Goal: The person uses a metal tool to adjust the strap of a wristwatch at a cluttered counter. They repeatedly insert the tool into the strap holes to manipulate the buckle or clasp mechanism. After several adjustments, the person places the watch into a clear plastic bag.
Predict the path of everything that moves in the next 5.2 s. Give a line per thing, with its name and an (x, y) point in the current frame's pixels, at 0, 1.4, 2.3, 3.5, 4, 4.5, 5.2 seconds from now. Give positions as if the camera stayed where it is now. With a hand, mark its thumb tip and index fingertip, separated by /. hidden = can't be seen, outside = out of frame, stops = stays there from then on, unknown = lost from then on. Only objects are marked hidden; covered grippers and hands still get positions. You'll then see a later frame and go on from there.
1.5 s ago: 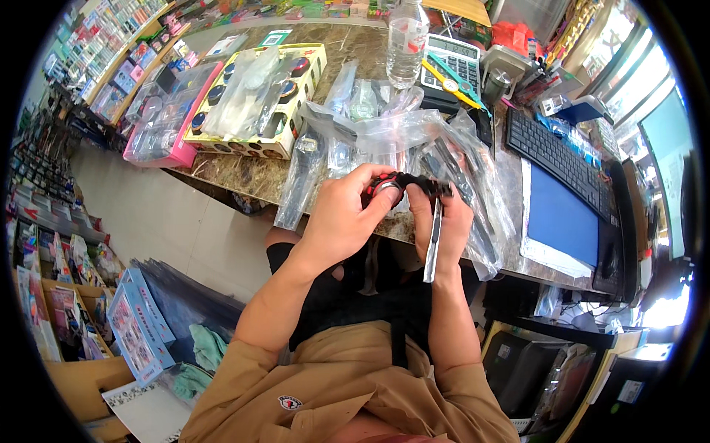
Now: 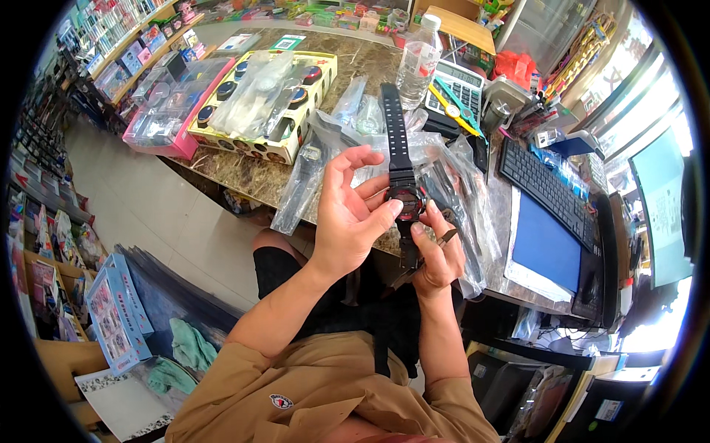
black and red wristwatch: (405, 202) (376, 202) (375, 206) (370, 212) (368, 215) (367, 218) (367, 223)
metal tweezers: (425, 258) (396, 264) (405, 269) (404, 283) (412, 271) stops
left hand: (397, 209)/(367, 149) (357, 202)/(377, 175) (353, 202)/(378, 178) (373, 227)/(375, 177) (371, 229)/(375, 215) (373, 231)/(375, 228) (372, 236)/(364, 229)
right hand: (414, 228)/(416, 225) (393, 237)/(394, 215) (386, 242)/(399, 227) (389, 238)/(399, 222) (387, 227)/(395, 217) (381, 227)/(386, 216) (381, 229)/(384, 215)

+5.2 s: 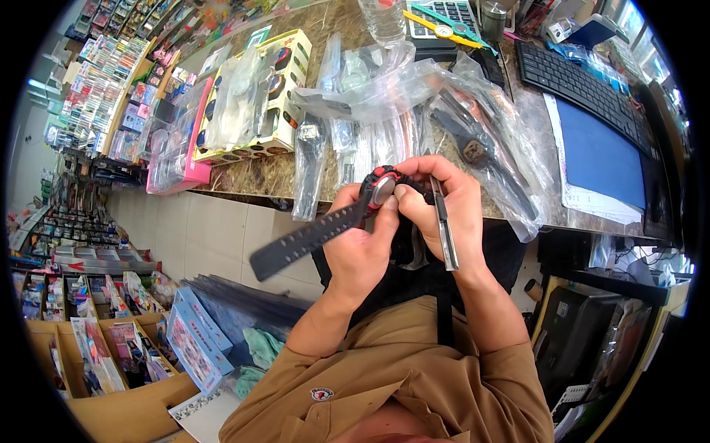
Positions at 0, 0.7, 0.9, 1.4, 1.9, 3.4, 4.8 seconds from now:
black and red wristwatch: (382, 187) (372, 191) (374, 191) (376, 190) (384, 181) (372, 164) (380, 169)
metal tweezers: (443, 221) (453, 242) (458, 238) (468, 227) (466, 216) (450, 226) (449, 209)
left hand: (390, 199)/(381, 194) (386, 201)/(388, 193) (388, 204)/(389, 191) (390, 208)/(388, 188) (381, 198)/(392, 190) (378, 176)/(384, 175) (382, 183)/(386, 187)
right hand: (397, 190)/(398, 172) (402, 202)/(410, 177) (405, 199)/(412, 175) (408, 196)/(409, 175) (410, 185)/(412, 169) (405, 190)/(413, 176) (412, 189)/(415, 178)

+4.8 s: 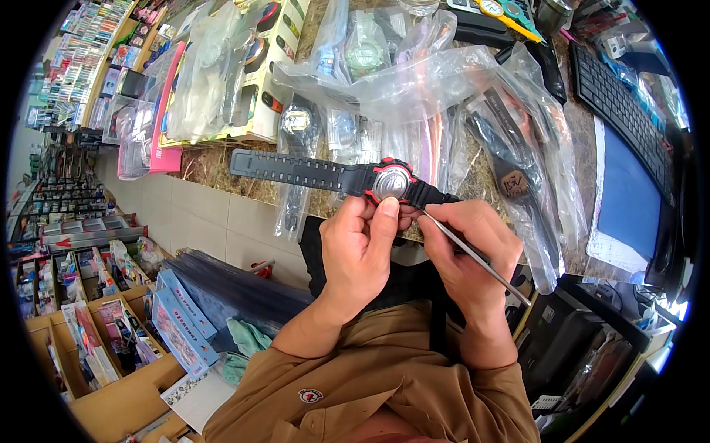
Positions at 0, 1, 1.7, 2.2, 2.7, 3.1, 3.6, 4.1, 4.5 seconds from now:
black and red wristwatch: (390, 183) (384, 181) (389, 185) (394, 192) (394, 190) (395, 189) (388, 180) (418, 166) (434, 195)
metal tweezers: (473, 255) (483, 250) (475, 251) (468, 260) (465, 259) (473, 255) (509, 269) (564, 229) (599, 196)
left hand: (390, 201)/(394, 201) (383, 194)/(393, 205) (386, 198)/(392, 203) (391, 206)/(394, 194) (393, 205)/(396, 194) (392, 205)/(398, 194) (386, 193)/(394, 186) (408, 182)/(423, 173) (433, 213)/(424, 179)
right hand: (429, 217)/(437, 207) (425, 220)/(431, 210) (429, 210)/(438, 204) (429, 214)/(438, 204) (430, 210)/(435, 208) (429, 209)/(434, 205) (472, 210)/(481, 213) (615, 154)/(614, 123) (474, 215)/(479, 197)

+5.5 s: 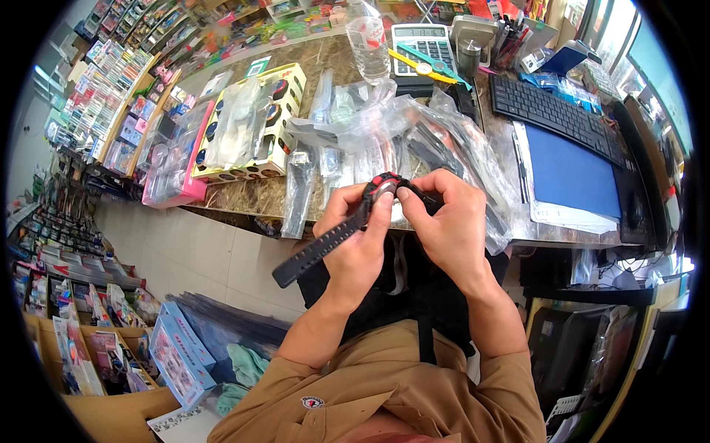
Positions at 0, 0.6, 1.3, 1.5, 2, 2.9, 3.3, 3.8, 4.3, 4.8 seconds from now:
black and red wristwatch: (384, 187) (372, 190) (378, 187) (378, 187) (377, 189) (374, 191) (371, 198) (378, 195) stops
left hand: (384, 196)/(374, 190) (363, 189)/(371, 179) (377, 191)/(373, 186) (372, 188)/(377, 186) (361, 185)/(378, 180) (366, 193)/(369, 183) (362, 201)/(369, 192) (376, 204)/(366, 188) (360, 192)/(377, 191) (374, 198)/(372, 180)
right hand: (407, 191)/(416, 188) (400, 194)/(402, 193) (403, 188)/(407, 189) (403, 190)/(403, 193) (407, 192)/(405, 193) (396, 198)/(399, 194) (395, 201)/(394, 198) (392, 200)/(395, 199) (401, 196)/(398, 198) (398, 200)/(401, 197)

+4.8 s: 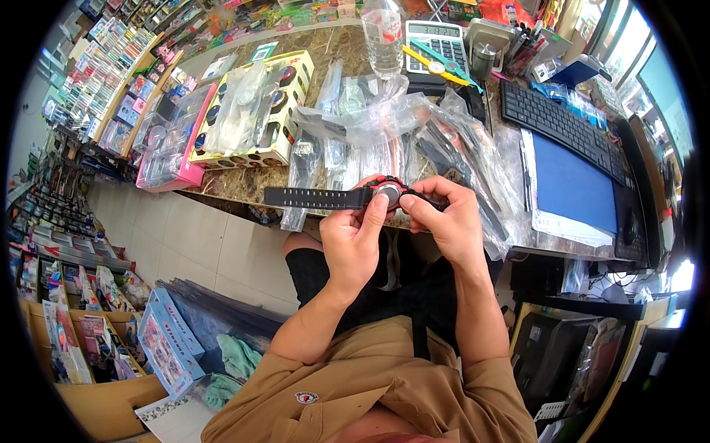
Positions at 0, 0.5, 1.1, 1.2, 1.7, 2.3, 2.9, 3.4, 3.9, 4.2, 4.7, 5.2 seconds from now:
black and red wristwatch: (386, 193) (391, 197) (383, 194) (384, 195) (382, 193) (387, 196) (379, 187) (386, 187) (392, 207) (427, 230) (495, 222) (463, 237)
long clear plastic bag: (362, 122) (362, 122) (362, 122) (362, 122) (362, 122) (362, 122) (362, 122) (362, 122) (362, 122) (362, 122) (345, 133) (335, 175)
left hand: (381, 196)/(379, 177) (386, 200)/(387, 181) (371, 193)/(381, 190) (373, 195)/(383, 190) (380, 197)/(382, 184) (386, 203)/(377, 182) (376, 200)/(360, 192) (375, 198)/(373, 205) (395, 216)/(386, 185) (401, 219)/(401, 189) (412, 115)/(416, 95) (392, 230)/(377, 214)
right hand: (404, 199)/(407, 196) (409, 201)/(408, 199) (405, 201)/(402, 200) (405, 203)/(403, 200) (403, 201)/(401, 198) (404, 201)/(411, 201) (433, 172)/(429, 155) (403, 188)/(403, 160) (407, 216)/(408, 177) (428, 256)/(434, 203) (499, 243)/(508, 185) (463, 261)/(464, 200)

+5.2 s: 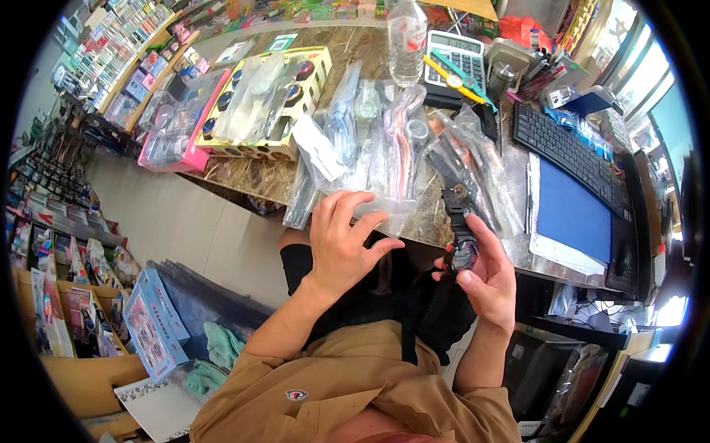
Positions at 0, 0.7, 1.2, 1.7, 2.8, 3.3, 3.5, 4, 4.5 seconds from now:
black and red wristwatch: (461, 254) (444, 270) (439, 296) (448, 290) (460, 192) (441, 186) (440, 202) (463, 197) (474, 228)
long clear plastic bag: (342, 177) (338, 183) (338, 177) (357, 182) (346, 161) (350, 161) (359, 156) (390, 142) (432, 127)
left hand: (392, 239)/(380, 221) (372, 243)/(361, 236) (367, 239)/(367, 231) (374, 252)/(394, 219) (406, 209)/(437, 184) (418, 224)/(444, 198) (405, 207)/(395, 190) (430, 231)/(444, 205) (416, 187)/(435, 167)
right hand: (459, 277)/(467, 217) (445, 290)/(449, 240) (446, 309)/(439, 282) (465, 320)/(446, 302) (435, 213)/(457, 179) (417, 201)/(435, 170) (413, 215)/(441, 186) (429, 207)/(472, 181) (472, 243)/(491, 215)

